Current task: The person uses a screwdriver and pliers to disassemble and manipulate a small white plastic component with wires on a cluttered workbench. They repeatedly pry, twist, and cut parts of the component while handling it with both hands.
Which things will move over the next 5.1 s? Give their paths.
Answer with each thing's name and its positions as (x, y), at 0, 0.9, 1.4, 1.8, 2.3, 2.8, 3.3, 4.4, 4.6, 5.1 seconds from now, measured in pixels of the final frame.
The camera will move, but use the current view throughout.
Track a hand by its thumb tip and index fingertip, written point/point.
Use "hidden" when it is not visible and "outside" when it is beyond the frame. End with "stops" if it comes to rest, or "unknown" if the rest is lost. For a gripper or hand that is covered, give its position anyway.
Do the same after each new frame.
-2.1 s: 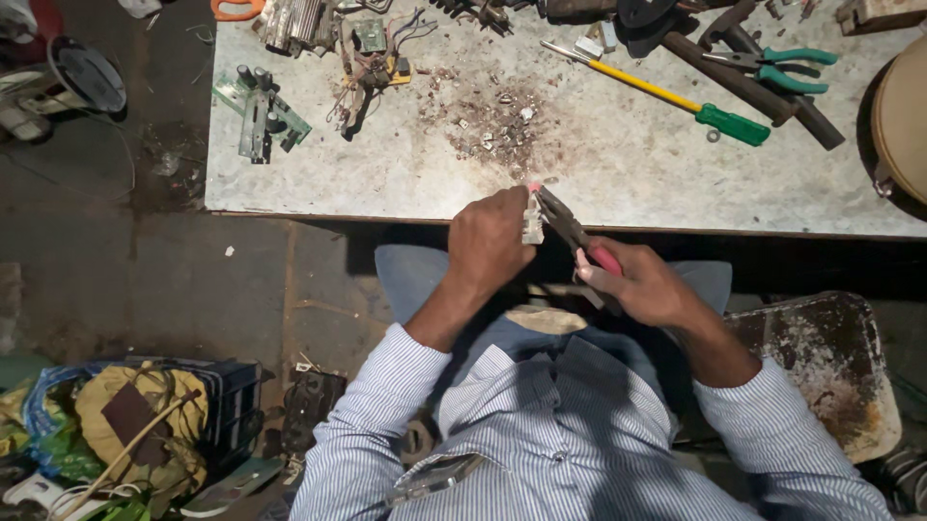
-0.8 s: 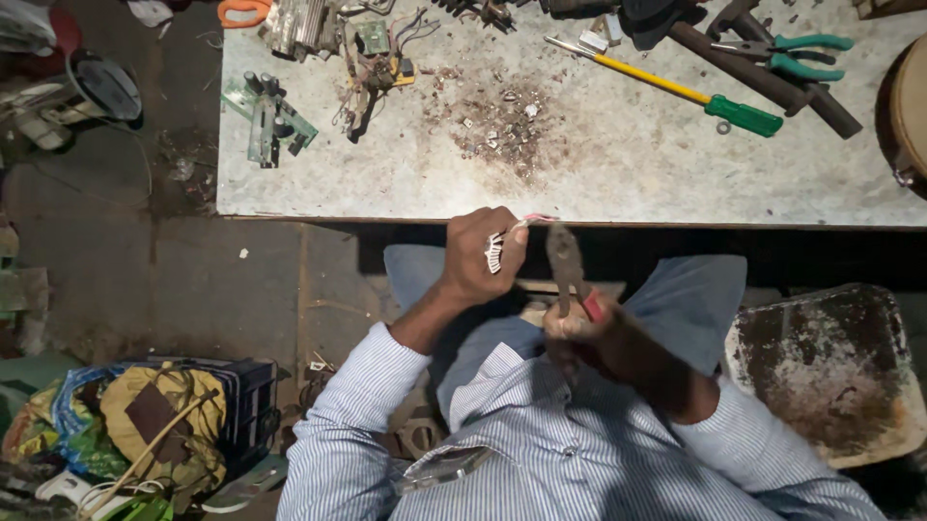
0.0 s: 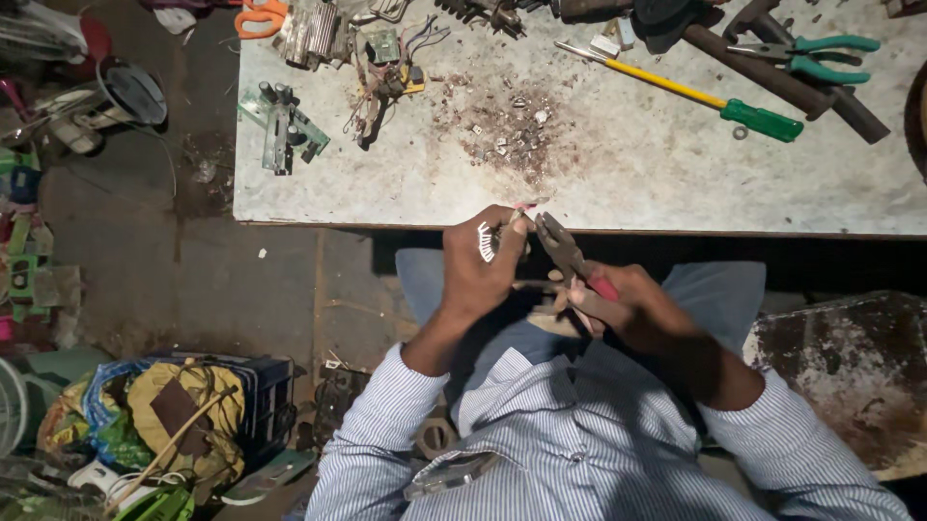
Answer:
small white finned component: (488, 239) (514, 253) (509, 262) (477, 259) (463, 249) (495, 262) (508, 264) (449, 251) (463, 259) (483, 260)
red-handled pliers: (579, 271) (582, 263) (577, 273) (579, 287) (595, 281) (564, 281) (570, 280) (676, 220) (636, 203) (703, 140)
tiny pink plastic piece: (523, 207) (521, 216) (522, 225) (526, 234) (498, 211) (515, 219) (517, 223) (659, 140) (619, 137) (580, 178)
left hand: (521, 220)/(523, 227) (514, 260)/(508, 228) (518, 251)/(505, 240) (500, 240)/(491, 257) (488, 222)/(488, 231) (514, 231)/(505, 232) (502, 265)/(501, 242) (479, 230)/(474, 247) (491, 233)/(491, 229) (512, 247)/(507, 236)
right hand: (570, 291)/(564, 300) (582, 285)/(594, 296) (574, 301)/(587, 308) (573, 322)/(577, 320) (596, 310)/(587, 313) (564, 310)/(557, 322) (571, 313)/(561, 329) (664, 243)/(639, 240) (633, 225)/(622, 225) (702, 167)/(716, 155)

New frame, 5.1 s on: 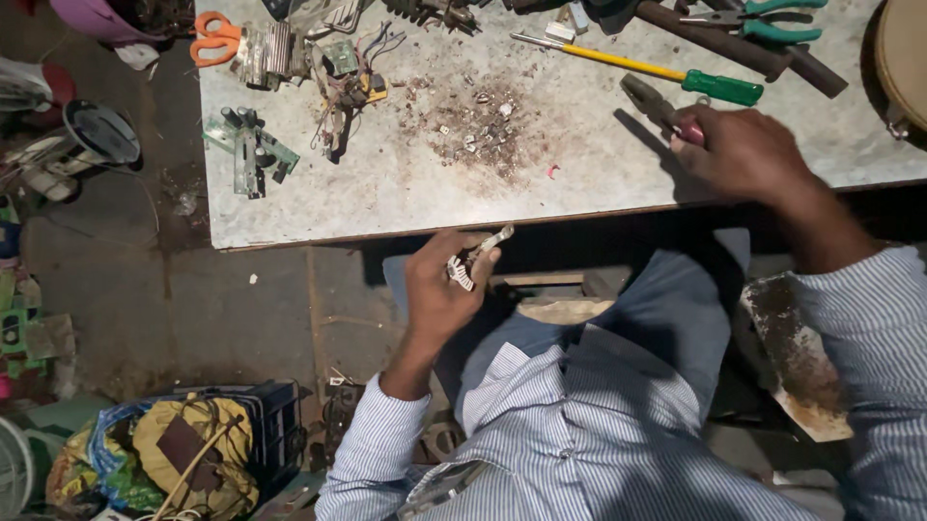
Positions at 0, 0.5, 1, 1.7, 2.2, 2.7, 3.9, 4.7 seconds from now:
small white finned component: (465, 266) (477, 262) (473, 260) (475, 266) (498, 291) (497, 289) (422, 268) (442, 247)
left hand: (492, 250)/(485, 240) (509, 250)/(499, 236) (509, 256)/(507, 244) (513, 261)/(511, 265) (526, 274)/(514, 268) (526, 270)/(512, 265) (452, 264)/(445, 272) (437, 249)/(444, 235)
right hand: (676, 150)/(689, 136) (666, 124)/(690, 110) (659, 151)/(673, 95) (533, 254)/(516, 235) (548, 272)/(533, 256) (542, 272)/(531, 255) (808, 137)/(800, 134) (903, 176)/(919, 167)

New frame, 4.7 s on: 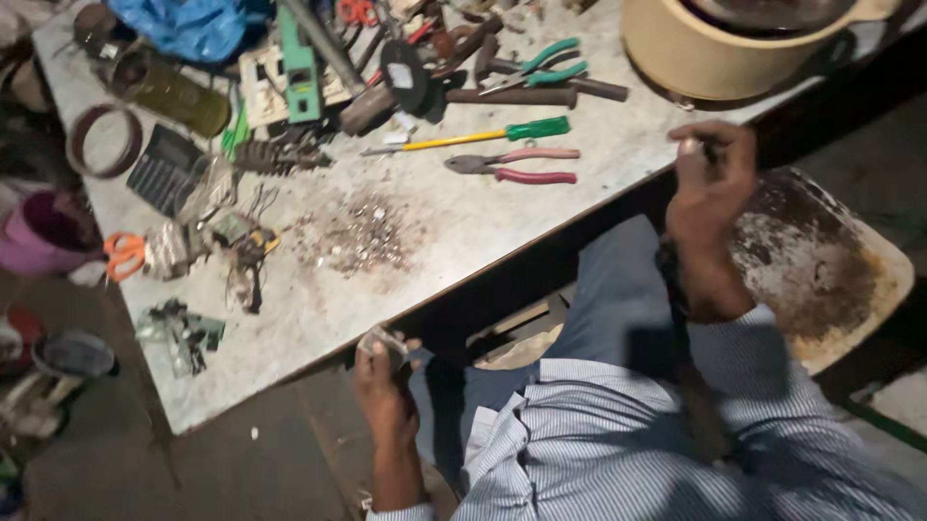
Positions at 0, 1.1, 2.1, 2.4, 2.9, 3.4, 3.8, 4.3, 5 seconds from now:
small white finned component: (384, 343) (407, 336) (421, 337) (426, 325) (394, 316) (357, 255) (342, 253) (353, 259) (352, 261)
yellow screwdriver with green handle: (468, 139) (468, 139) (468, 139) (468, 139) (484, 138) (473, 200) (457, 290) (444, 295) (448, 288)
left hand: (378, 347)/(383, 331) (406, 354)/(405, 313) (429, 341)/(421, 328) (432, 335)/(426, 324) (397, 311)/(393, 309) (369, 249)/(364, 244) (354, 249)/(338, 235) (365, 249)/(358, 245) (367, 241)/(362, 241)
right hand: (685, 146)/(693, 135) (517, 264)/(520, 261) (510, 194)/(510, 187) (533, 167)/(523, 165) (544, 139)/(547, 128) (549, 234)/(545, 205) (534, 316)/(519, 290) (520, 314)/(504, 295) (520, 307)/(504, 289)

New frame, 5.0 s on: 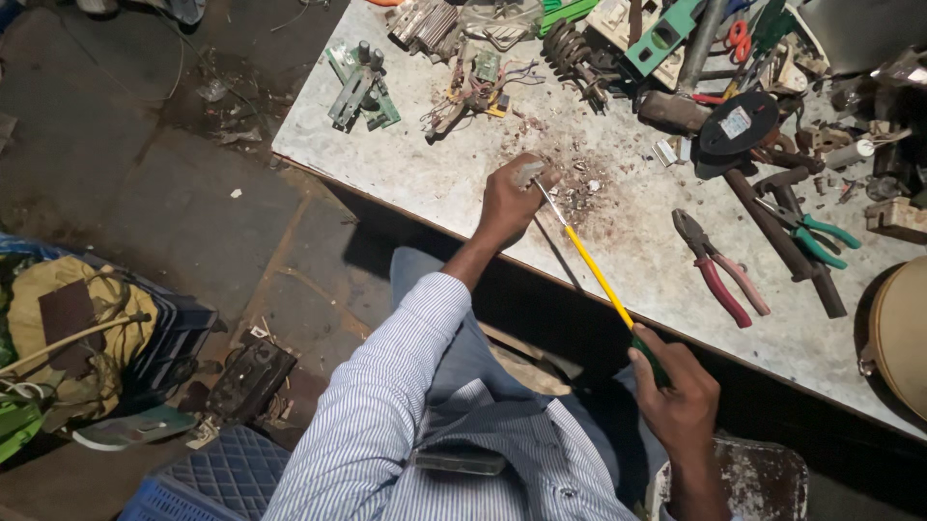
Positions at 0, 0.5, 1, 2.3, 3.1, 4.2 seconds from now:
small white finned component: (526, 174) (526, 172) (529, 172) (541, 179) stops
yellow screwdriver with green handle: (603, 281) (603, 278) (604, 276) (635, 293) (635, 297) (666, 275)
left hand: (560, 175)/(548, 169) (563, 176)/(550, 178) (558, 184)/(547, 173) (550, 197)/(562, 174) (551, 199)/(554, 197) (564, 189)/(561, 190)
right hand: (631, 350)/(638, 326) (636, 347)/(641, 324) (652, 356)/(649, 325) (692, 356)/(670, 331) (702, 352)/(666, 336) (699, 339)/(736, 317)

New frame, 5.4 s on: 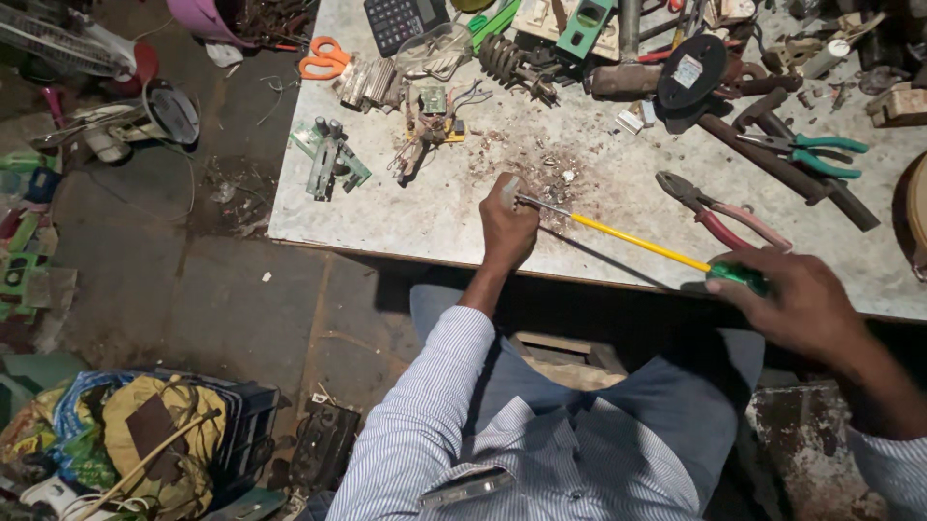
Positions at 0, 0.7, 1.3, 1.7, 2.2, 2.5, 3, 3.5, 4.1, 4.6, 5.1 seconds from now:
yellow screwdriver with green handle: (649, 247) (640, 238) (641, 231) (641, 231) (647, 223) (651, 221) (653, 217) (652, 214) (655, 214) (653, 208) (659, 196)
left hand: (529, 198)/(526, 196) (522, 197)/(520, 191) (520, 201)/(516, 184) (521, 198)/(515, 184) (517, 198)/(515, 196) (517, 196)/(514, 193) (520, 200)/(517, 196) (521, 196)/(517, 195) (523, 195)/(518, 193) (525, 199)/(521, 191) (517, 197)/(514, 170)
right hand: (711, 287)/(717, 265) (700, 272)/(723, 239) (694, 254)/(702, 233) (673, 245)/(682, 238) (653, 233)/(663, 228) (657, 225)/(656, 213) (632, 219)/(651, 217) (643, 213)/(641, 205) (628, 212)/(635, 202) (610, 209)/(609, 197) (616, 195)/(617, 183)

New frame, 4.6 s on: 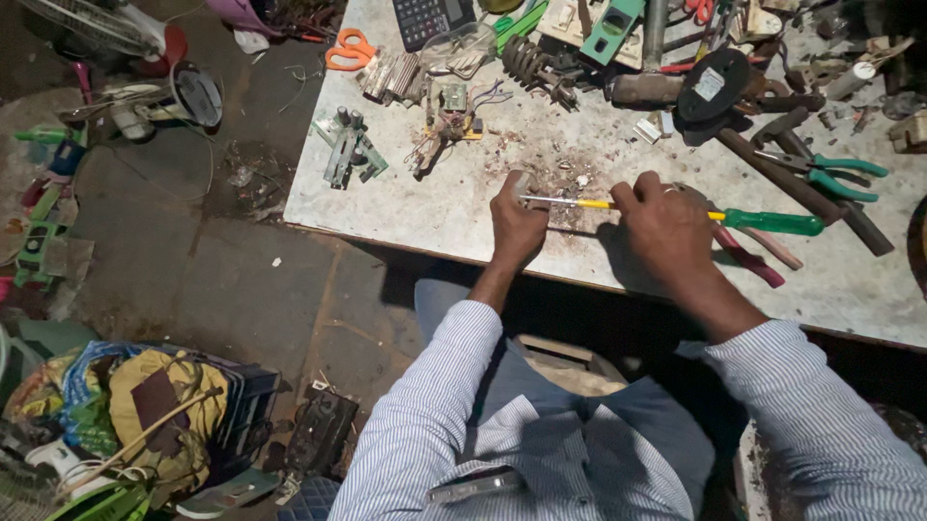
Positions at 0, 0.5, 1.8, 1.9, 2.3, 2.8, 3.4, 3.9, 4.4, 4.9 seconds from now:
yellow screwdriver with green handle: (669, 211) (676, 200) (623, 223) (620, 247) (621, 257) (625, 259) (625, 259) (638, 276) stops
left hand: (540, 196)/(537, 188) (533, 194)/(532, 167) (535, 188)/(528, 172) (539, 185)/(527, 179) (541, 184)/(526, 186) (544, 185)/(532, 182) (545, 184)/(533, 184) (550, 185)/(532, 189) stops
right hand: (625, 210)/(625, 198) (632, 197)/(634, 186) (663, 268)/(661, 239) (669, 289)/(662, 260) (680, 311)/(661, 279) (684, 312)/(663, 279) (682, 314)/(663, 282) (708, 317)/(677, 294) (682, 312)/(666, 278) (711, 297)/(679, 297)

